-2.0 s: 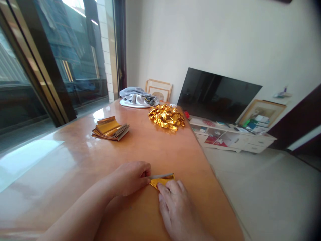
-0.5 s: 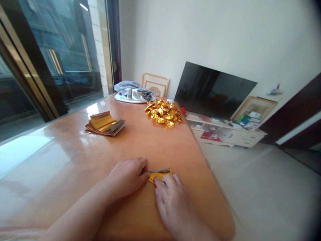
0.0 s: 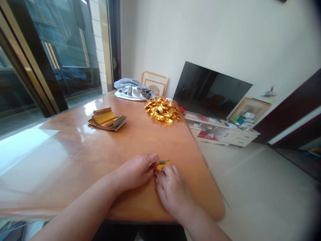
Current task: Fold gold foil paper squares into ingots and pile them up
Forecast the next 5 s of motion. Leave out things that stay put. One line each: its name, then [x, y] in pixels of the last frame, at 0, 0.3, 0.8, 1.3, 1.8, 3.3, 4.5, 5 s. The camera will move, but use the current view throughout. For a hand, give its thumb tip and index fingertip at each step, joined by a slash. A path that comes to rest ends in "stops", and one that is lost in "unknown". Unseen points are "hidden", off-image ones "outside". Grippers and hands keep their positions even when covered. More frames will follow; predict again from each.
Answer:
left hand: [152, 170]/[156, 171] [152, 170]/[155, 171] [156, 171]/[156, 169] [157, 173]/[156, 167] [148, 168]/[148, 160] [160, 177]/[159, 175] [157, 176]/[159, 177] [158, 178]/[157, 179]
right hand: [160, 179]/[154, 173] [159, 185]/[155, 175] [161, 187]/[160, 185] [163, 187]/[161, 185] [163, 187]/[160, 184] [177, 174]/[173, 172] [175, 163]/[173, 164] [171, 181]/[169, 179]

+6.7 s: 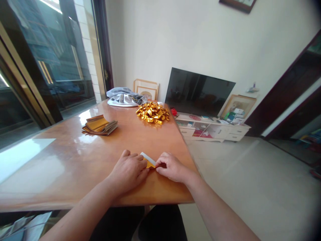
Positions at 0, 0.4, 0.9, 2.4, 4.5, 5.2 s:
left hand: [148, 169]/[145, 172] [148, 165]/[144, 170] [145, 164]/[142, 166] [147, 165]/[147, 167] [141, 168]/[150, 167] [140, 168]/[149, 168]
right hand: [160, 170]/[157, 170] [155, 167]/[158, 170] [156, 166]/[159, 168] [161, 165]/[158, 166] [146, 169]/[156, 165] [143, 170]/[154, 164]

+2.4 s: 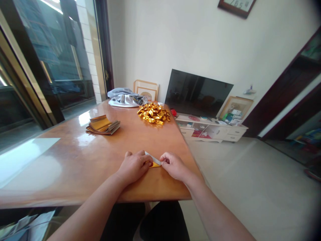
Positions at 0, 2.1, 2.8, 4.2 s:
gold foil paper sheet: [154, 162] [150, 161] [152, 161] [123, 194]
left hand: [151, 163]/[151, 165] [145, 166]/[153, 165] [144, 166]/[153, 166] [123, 210]/[127, 198]
right hand: [164, 163]/[162, 164] [150, 167]/[159, 163] [146, 168]/[157, 163] [152, 196]/[146, 183]

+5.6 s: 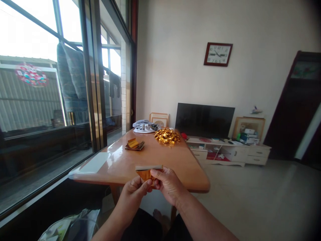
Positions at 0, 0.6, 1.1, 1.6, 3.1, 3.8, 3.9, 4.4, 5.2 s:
gold foil paper sheet: [147, 173] [150, 175] [154, 177] [153, 179] [158, 183] [160, 181] [160, 181] [161, 184] [163, 192]
left hand: [152, 182]/[152, 190] [156, 182]/[158, 180] [158, 184]/[160, 181] [158, 183]/[158, 185] [154, 177]/[156, 182] [154, 175]/[157, 182] [153, 175]/[157, 181] [156, 177]/[157, 185] [159, 180]/[157, 187]
right hand: [152, 172]/[153, 178] [163, 170]/[159, 165] [168, 172]/[165, 167] [164, 178]/[160, 176] [162, 177]/[163, 180] [170, 175]/[169, 180] [170, 175]/[169, 180] [169, 172]/[167, 172] [161, 183]/[161, 186]

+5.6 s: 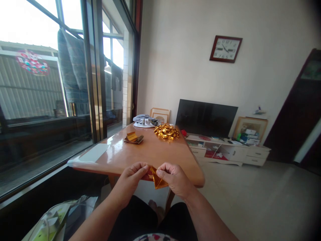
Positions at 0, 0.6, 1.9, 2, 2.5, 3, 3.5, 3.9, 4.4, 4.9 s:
gold foil paper sheet: [157, 179] [153, 171] [151, 171] [151, 171] [152, 172] [154, 173] [152, 172] [152, 170] [151, 173] [154, 175]
left hand: [149, 167]/[151, 172] [152, 167]/[152, 167] [151, 165]/[150, 166] [151, 165]/[150, 166] [152, 165]/[151, 168] [148, 165]/[146, 167] [153, 166]/[152, 167] [154, 165]/[152, 168] [152, 165]/[150, 171] [152, 165]/[152, 168]

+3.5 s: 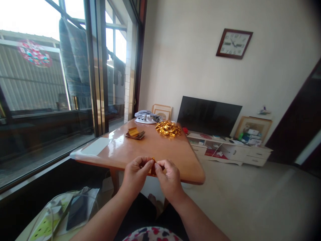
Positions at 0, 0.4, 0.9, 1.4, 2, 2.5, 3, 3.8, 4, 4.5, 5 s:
gold foil paper sheet: [153, 167] [153, 165] [152, 168] [155, 170] [155, 173] [157, 173] [156, 172] [160, 167] [159, 163] [161, 166] [162, 159]
left hand: [155, 161]/[153, 162] [156, 161]/[153, 163] [153, 161]/[151, 166] [154, 160]/[154, 163] [154, 162]/[154, 168] [154, 163]/[153, 164] [155, 161]/[154, 166] [159, 161]/[159, 166] [157, 158]/[156, 163] [163, 162]/[161, 166] [161, 159]/[160, 160]
right hand: [157, 165]/[156, 169] [158, 166]/[156, 169] [157, 168]/[155, 171] [159, 165]/[157, 168] [158, 167]/[157, 170] [159, 166]/[158, 170] [159, 166]/[158, 170] [165, 162]/[165, 165] [170, 158]/[168, 161] [169, 156]/[166, 161] [169, 158]/[166, 155]

